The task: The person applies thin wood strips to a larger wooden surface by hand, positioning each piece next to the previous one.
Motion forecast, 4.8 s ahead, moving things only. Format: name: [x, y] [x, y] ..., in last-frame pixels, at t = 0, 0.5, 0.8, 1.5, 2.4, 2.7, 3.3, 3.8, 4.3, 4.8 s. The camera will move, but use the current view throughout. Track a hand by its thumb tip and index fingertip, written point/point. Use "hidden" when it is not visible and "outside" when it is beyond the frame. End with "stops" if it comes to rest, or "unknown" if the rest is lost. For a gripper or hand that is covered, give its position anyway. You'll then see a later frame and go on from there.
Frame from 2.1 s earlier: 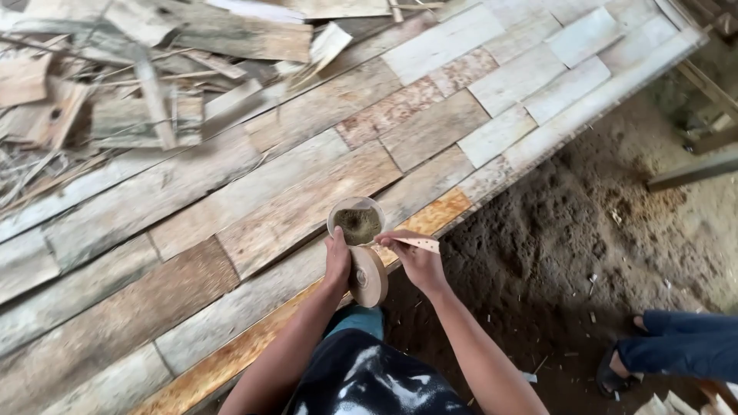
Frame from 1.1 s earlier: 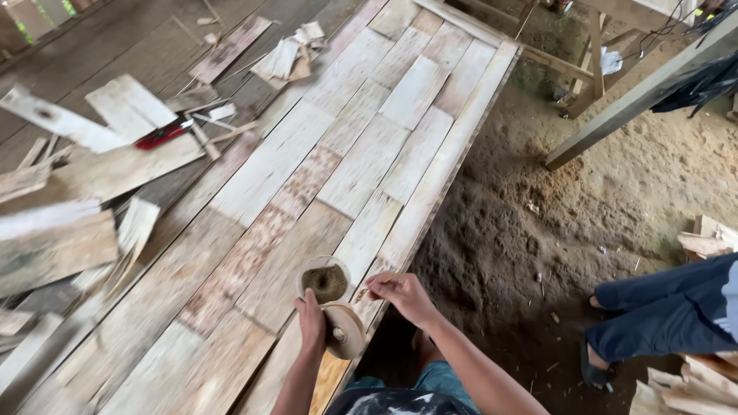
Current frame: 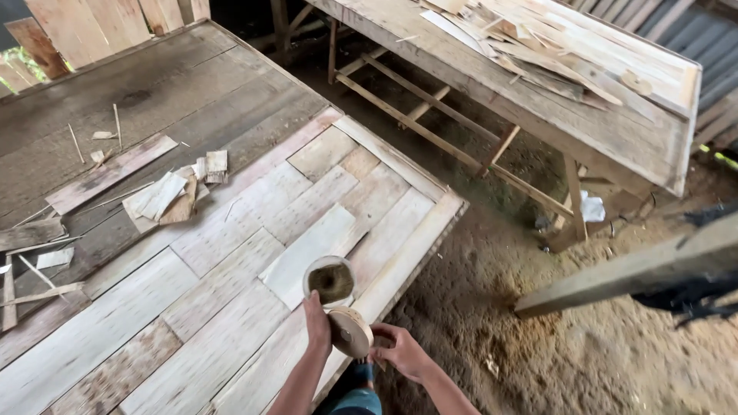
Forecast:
clear plastic cup with sponge: [330, 281] [360, 220] [346, 213] stops
roll of brown perforated paper tape: [349, 332] [373, 260] [405, 206] [385, 203] stops
left hand: [313, 291]/[305, 294] [344, 228]/[340, 233] [327, 226]/[334, 233] [330, 242]/[326, 247] [373, 181]/[370, 169] [382, 175]/[376, 173] [368, 180]/[360, 177] [337, 195]/[312, 187] [344, 195]/[337, 182] [311, 209]/[303, 193]
right hand: [365, 348]/[360, 335] [386, 268]/[371, 257] [412, 218]/[401, 209] [400, 215]/[387, 205] [387, 155]/[383, 161] [388, 189]/[379, 185] [397, 182]/[390, 179] [359, 179]/[349, 174] [350, 190]/[345, 194] [355, 188]/[353, 192]

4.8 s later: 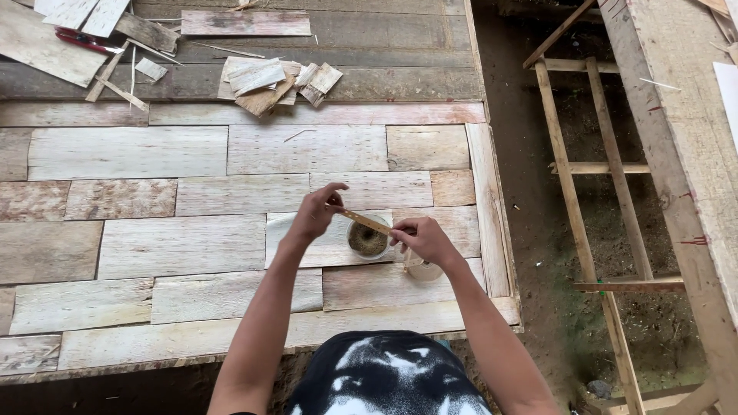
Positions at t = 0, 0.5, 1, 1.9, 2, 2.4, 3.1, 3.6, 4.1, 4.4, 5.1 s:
strip of brown perforated paper tape: [366, 221] [341, 221] [350, 204] [339, 214] [331, 221] [294, 223] [323, 206] [312, 199] [321, 197] [311, 194] [323, 217]
left hand: [343, 209]/[348, 188] [304, 186]/[308, 172] [287, 190]/[288, 181] [269, 219]/[279, 196] [306, 201]/[316, 186] [367, 227]/[377, 217] [299, 186]/[305, 179] [272, 176]/[280, 171] [275, 180]/[286, 179] [273, 181]/[283, 181] [286, 200]/[291, 195]
right hand: [393, 235]/[389, 234] [377, 258]/[372, 256] [409, 210]/[408, 206] [406, 221]/[400, 223] [390, 228]/[387, 233] [376, 231]/[373, 231] [378, 228]/[374, 231] [384, 231]/[388, 224] [410, 210]/[411, 206] [434, 211]/[430, 204] [405, 219]/[401, 214]

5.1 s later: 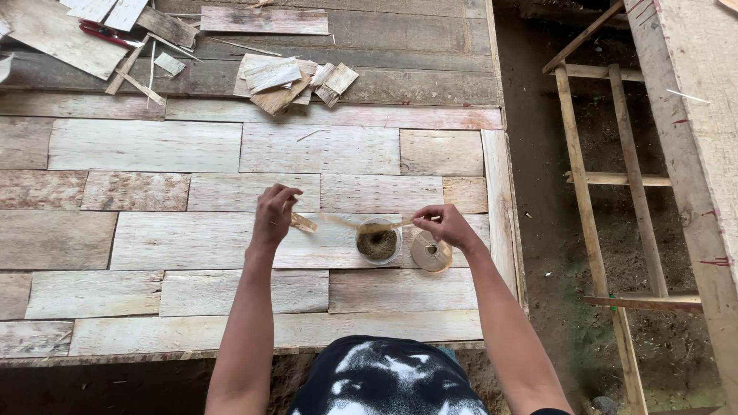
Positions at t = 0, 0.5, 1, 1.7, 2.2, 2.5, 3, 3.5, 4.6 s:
strip of brown perforated paper tape: [332, 219] [330, 219] [297, 218] [297, 199] [271, 234] stops
left hand: [296, 200]/[301, 195] [310, 205]/[318, 188] [392, 239]/[394, 238] [202, 175]/[189, 169] [381, 218]/[388, 202] [400, 234]/[402, 230] [398, 235]/[398, 229] [395, 232]/[396, 226] [381, 219]/[378, 222]
right hand: [415, 225]/[411, 219] [407, 228]/[404, 221] [400, 240]/[398, 235] [446, 213]/[447, 211] [411, 224]/[409, 221] [416, 230]/[412, 224] [402, 234]/[400, 230] [400, 230]/[397, 226] [430, 237]/[435, 230]

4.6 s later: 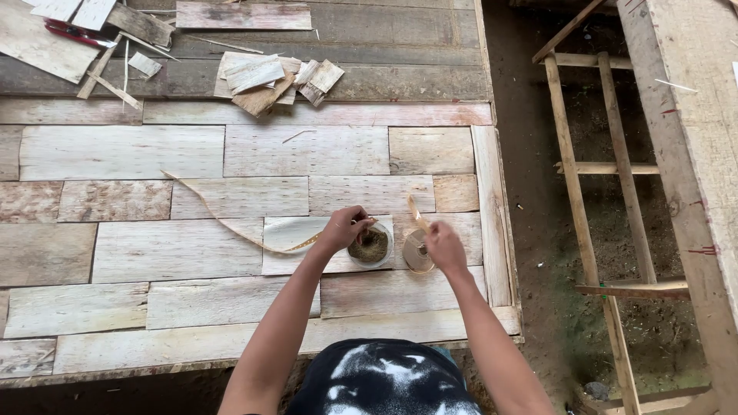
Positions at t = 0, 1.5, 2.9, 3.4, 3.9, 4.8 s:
clear plastic cup with sponge: [370, 246] [370, 246] [371, 243] [397, 239] [452, 225] [469, 208]
roll of brown perforated paper tape: [420, 250] [323, 161] [316, 172] stops
strip of brown perforated paper tape: [261, 244] [231, 224] hidden [526, 252] outside [472, 222]
left hand: [372, 222]/[369, 225] [348, 209]/[343, 217] [356, 232]/[350, 232] [378, 229]/[375, 222] [432, 226]/[426, 218] [463, 237]/[474, 221]
right hand: [422, 238]/[427, 230] [331, 187]/[330, 165] unknown

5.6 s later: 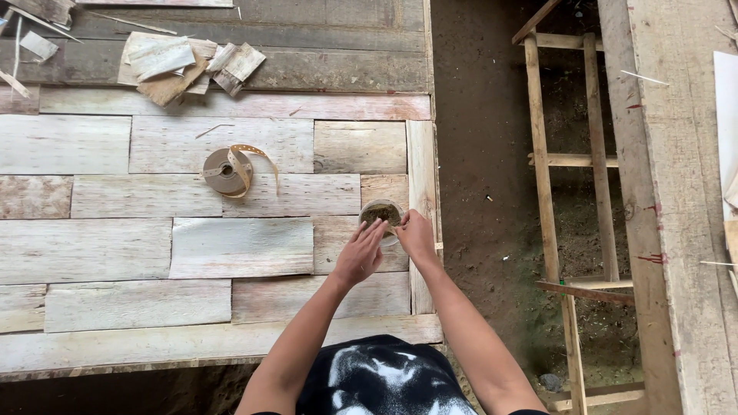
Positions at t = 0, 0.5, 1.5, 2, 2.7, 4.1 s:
strip of brown perforated paper tape: [391, 232] [393, 234] [392, 233] [392, 233] [396, 240] [406, 141]
left hand: [378, 250]/[387, 223] [382, 254]/[393, 225] [390, 254]/[393, 218] [388, 251]/[386, 211] [385, 250]/[388, 209] [385, 137]/[396, 120]
right hand: [395, 231]/[400, 229] [396, 236]/[400, 233] [389, 226]/[395, 230] [395, 234]/[390, 237] [407, 245]/[405, 239] [408, 133]/[408, 134]

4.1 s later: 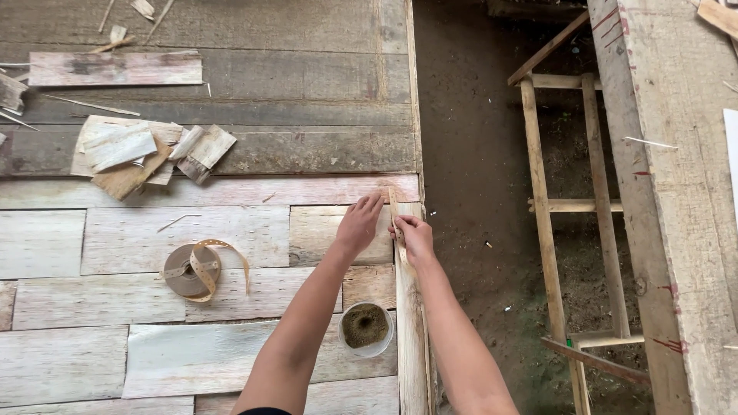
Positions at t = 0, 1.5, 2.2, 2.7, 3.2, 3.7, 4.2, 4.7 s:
strip of brown perforated paper tape: [395, 213] [395, 231] [396, 229] [415, 300] [430, 337] [438, 355] [402, 389] [377, 342]
left hand: [370, 220]/[382, 200] [374, 214]/[394, 194] [376, 215]/[394, 199] [377, 215]/[394, 194] [382, 245]/[382, 228] [344, 321]/[349, 299] [333, 330]/[336, 310] [335, 330]/[333, 312]
right hand: [395, 217]/[396, 216] [391, 217]/[391, 216] [394, 236]/[393, 238] [427, 341]/[418, 352] outside [447, 404]/[453, 397] outside outside

